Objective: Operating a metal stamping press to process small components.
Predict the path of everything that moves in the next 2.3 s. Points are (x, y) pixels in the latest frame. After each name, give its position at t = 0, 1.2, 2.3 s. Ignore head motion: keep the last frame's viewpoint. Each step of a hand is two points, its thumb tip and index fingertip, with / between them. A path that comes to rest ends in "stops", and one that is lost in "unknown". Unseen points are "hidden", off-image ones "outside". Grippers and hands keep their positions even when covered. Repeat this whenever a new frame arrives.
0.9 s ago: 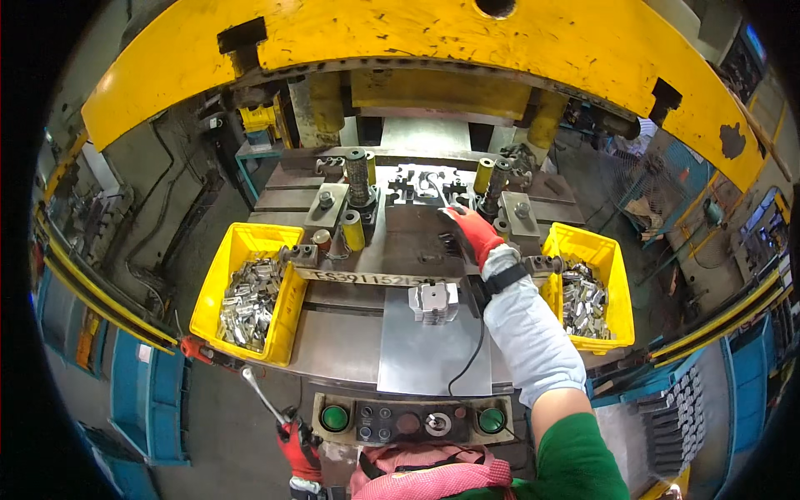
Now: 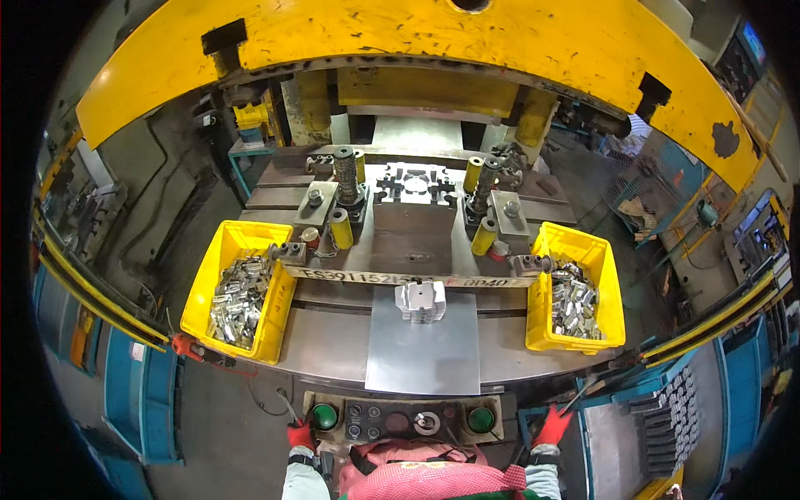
metal pick-up wand: (290, 407) (289, 398) (397, 191)
metal pick-up wand: (575, 397) (504, 404) (439, 189)
left hand: (309, 416)/(300, 422) (320, 411)/(297, 410) (401, 214)/(395, 220)
right hand: (556, 404)/(573, 404) (483, 417)/(503, 415) (440, 215)/(445, 214)

